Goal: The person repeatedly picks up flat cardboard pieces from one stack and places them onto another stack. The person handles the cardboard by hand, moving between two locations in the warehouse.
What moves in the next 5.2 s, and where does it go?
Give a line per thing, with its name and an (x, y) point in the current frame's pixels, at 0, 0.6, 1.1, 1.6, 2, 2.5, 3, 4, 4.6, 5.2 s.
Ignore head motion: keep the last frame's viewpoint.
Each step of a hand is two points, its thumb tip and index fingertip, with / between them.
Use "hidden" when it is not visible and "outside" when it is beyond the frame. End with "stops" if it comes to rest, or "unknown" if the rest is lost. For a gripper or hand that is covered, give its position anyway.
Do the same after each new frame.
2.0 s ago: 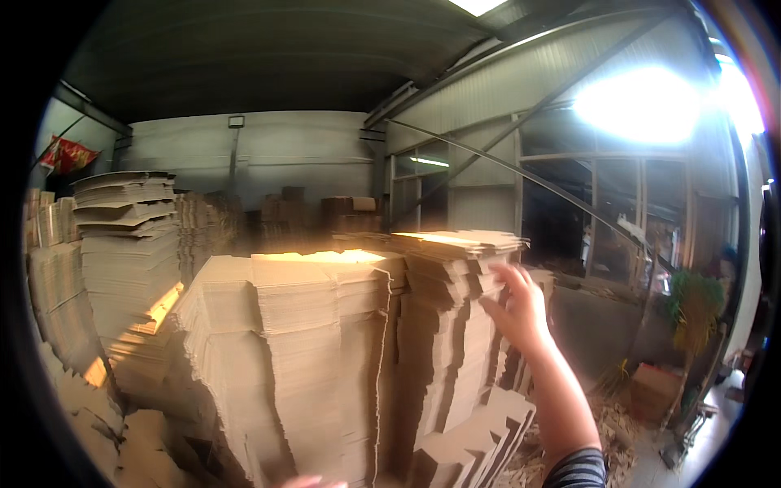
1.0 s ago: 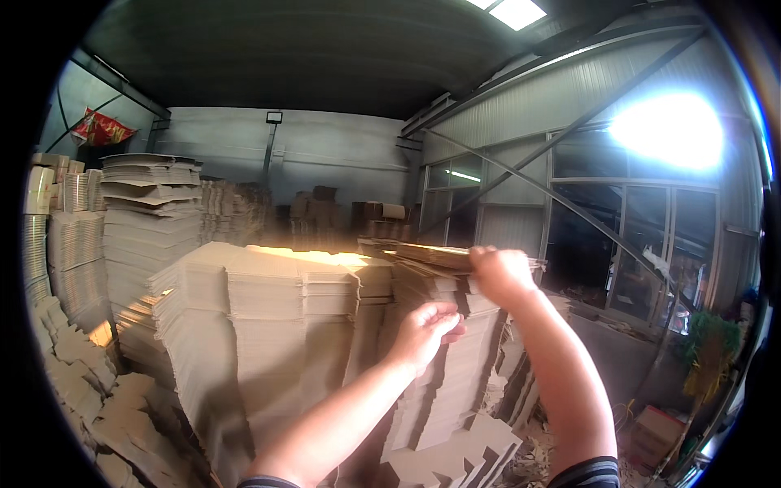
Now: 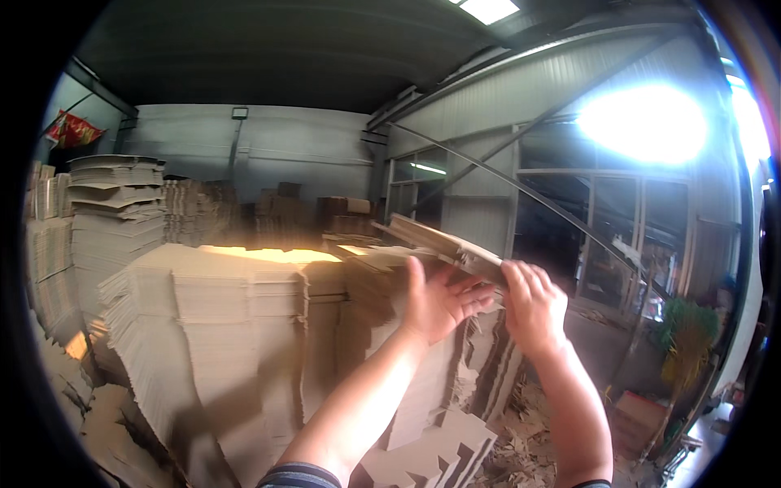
bundle of die-cut cardboard blanks: (449, 249) (524, 340) (546, 397) (535, 475) (500, 479) outside outside outside (498, 477) outside
left hand: (407, 256)/(467, 263) (425, 317)/(470, 321) (459, 420)/(480, 407) outside/(479, 473) outside/(454, 465) outside outside outside (463, 477)/(465, 463) outside
right hand: (512, 290)/(508, 264) (570, 438)/(562, 433) outside outside outside outside/(579, 487) outside outside outside outside

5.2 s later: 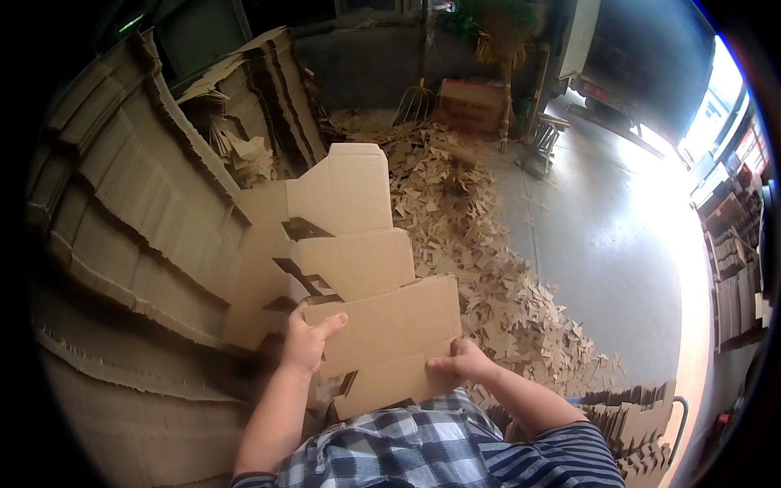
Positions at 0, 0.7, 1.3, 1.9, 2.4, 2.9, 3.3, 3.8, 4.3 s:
bundle of die-cut cardboard blanks: (369, 290) (375, 291) (434, 289) (428, 282) (325, 261) (119, 446) hidden hidden outside
left hand: (344, 316)/(334, 299) (354, 318)/(346, 307) (398, 342)/(386, 322) (401, 337)/(385, 322) (311, 329)/(303, 307) outside/(193, 482) unknown
right hand: (429, 361)/(435, 351) (431, 359)/(434, 358) (423, 358)/(430, 357) (404, 347)/(418, 345) (480, 318)/(487, 308) (308, 347)/(291, 287) outside unknown

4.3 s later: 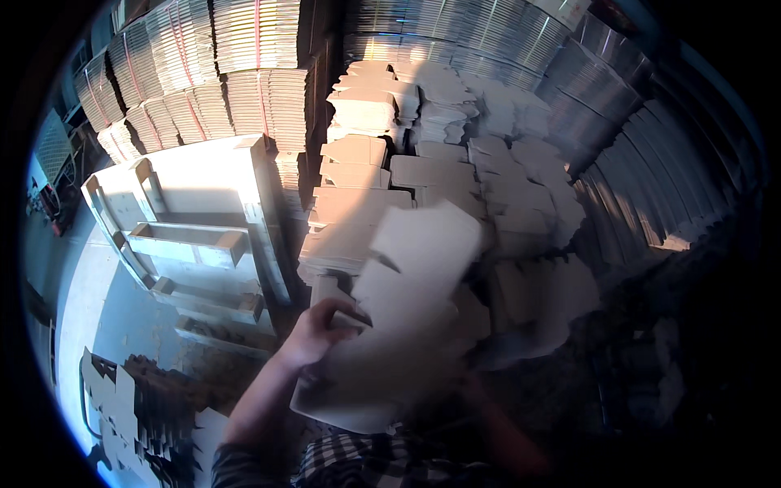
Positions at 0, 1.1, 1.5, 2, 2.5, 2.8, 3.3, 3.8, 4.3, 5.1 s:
bundle of die-cut cardboard blanks: (397, 320) (388, 318) (442, 329) hidden hidden hidden hidden hidden hidden hidden
left hand: (356, 337)/(357, 315) (318, 320)/(300, 311) (409, 303)/(400, 270) unknown
right hand: (435, 388)/(435, 375) (376, 381)/(372, 387) (417, 426)/(421, 420) unknown

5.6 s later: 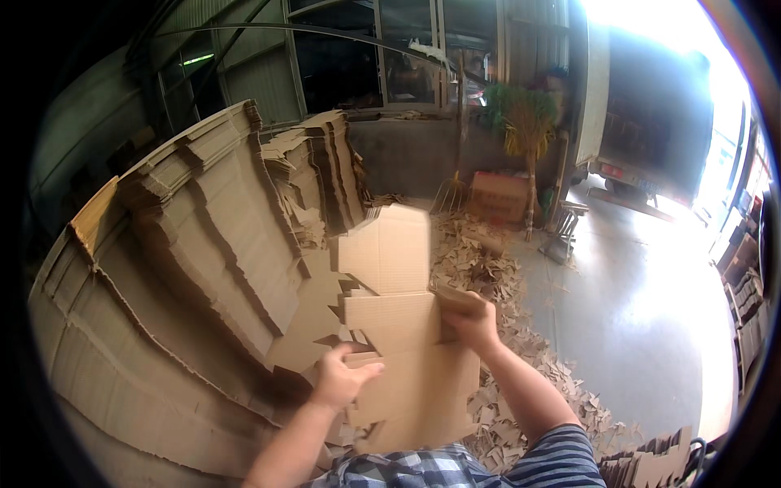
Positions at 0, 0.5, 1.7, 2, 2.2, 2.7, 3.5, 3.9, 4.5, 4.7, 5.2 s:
bundle of die-cut cardboard blanks: (400, 335) (351, 303) (394, 324) (396, 325) (430, 306) (381, 324) (328, 299) (205, 374) hidden hidden hidden
small cardboard offcut: (459, 304) (492, 356) hidden hidden hidden hidden hidden hidden hidden hidden hidden
left hand: (380, 369)/(371, 354) (327, 331)/(319, 317) (377, 361)/(372, 348) (383, 359)/(376, 347) (399, 359)/(392, 342) (371, 358)/(366, 346) (324, 371)/(315, 350) (242, 454)/(211, 428) unknown
right hand: (449, 314)/(453, 300) (491, 348)/(500, 341) (436, 392)/(432, 389) (431, 394)/(438, 387) (420, 389)/(432, 386) (421, 394)/(424, 393) (467, 375)/(475, 370) (354, 338)/(348, 317) outside unknown

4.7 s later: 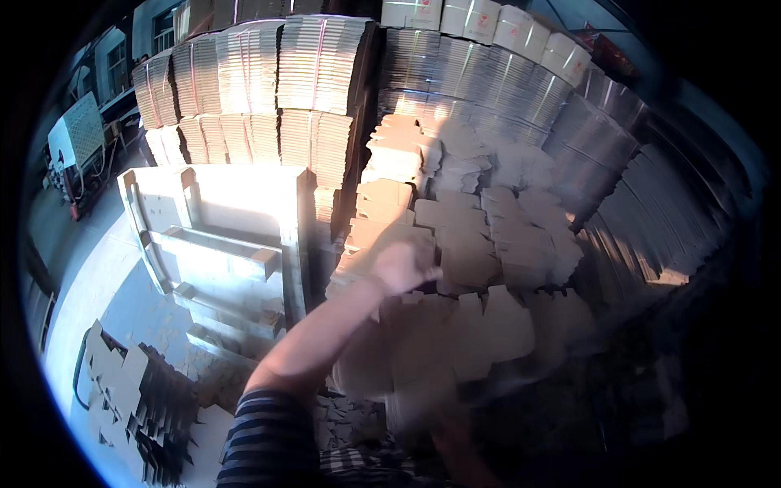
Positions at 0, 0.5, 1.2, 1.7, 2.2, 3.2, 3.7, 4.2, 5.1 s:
bundle of die-cut cardboard blanks: (427, 342) (404, 324) (413, 325) (433, 337) hidden hidden hidden hidden hidden
left hand: (435, 278)/(425, 256) (343, 321)/(327, 310) (343, 323)/(340, 310) (368, 297)/(361, 280) unknown
right hand: (437, 410)/(440, 399) (405, 377)/(406, 374) (441, 357)/(438, 368) (429, 426)/(430, 421) unknown

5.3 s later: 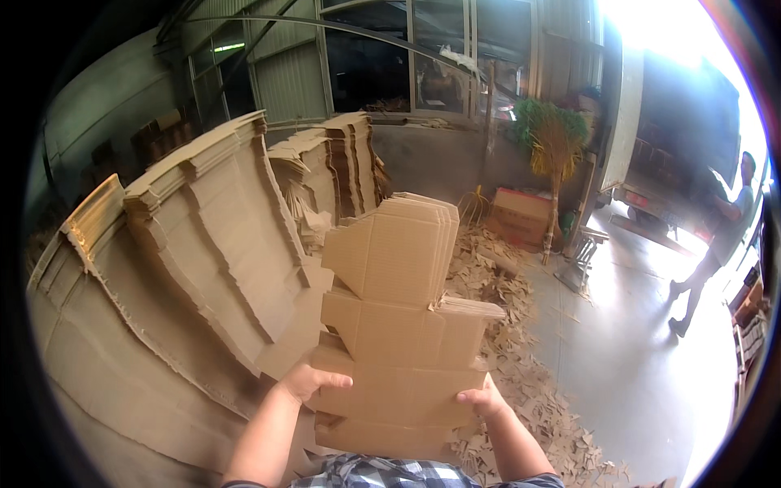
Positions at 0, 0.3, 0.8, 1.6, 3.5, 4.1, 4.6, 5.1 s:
bundle of die-cut cardboard blanks: (397, 335) (402, 347) (407, 347) (378, 347) (402, 360) (375, 361) (376, 359) (386, 352)
small cardboard offcut: (470, 317) (471, 337) (468, 340) (497, 333) hidden hidden hidden hidden
left hand: (350, 383)/(354, 351) (360, 393)/(361, 363) (361, 387)/(355, 366) (358, 386)/(356, 370) (380, 393)/(380, 381) (350, 396)/(350, 384) (350, 407)/(349, 394) (376, 405)/(371, 391)
right hand: (460, 393)/(452, 367) (457, 365)/(459, 346) (446, 358)/(460, 336) (478, 339)/(488, 325) (436, 428)/(438, 423) (427, 445)/(447, 434) (430, 449)/(454, 442) (423, 423)/(439, 421)

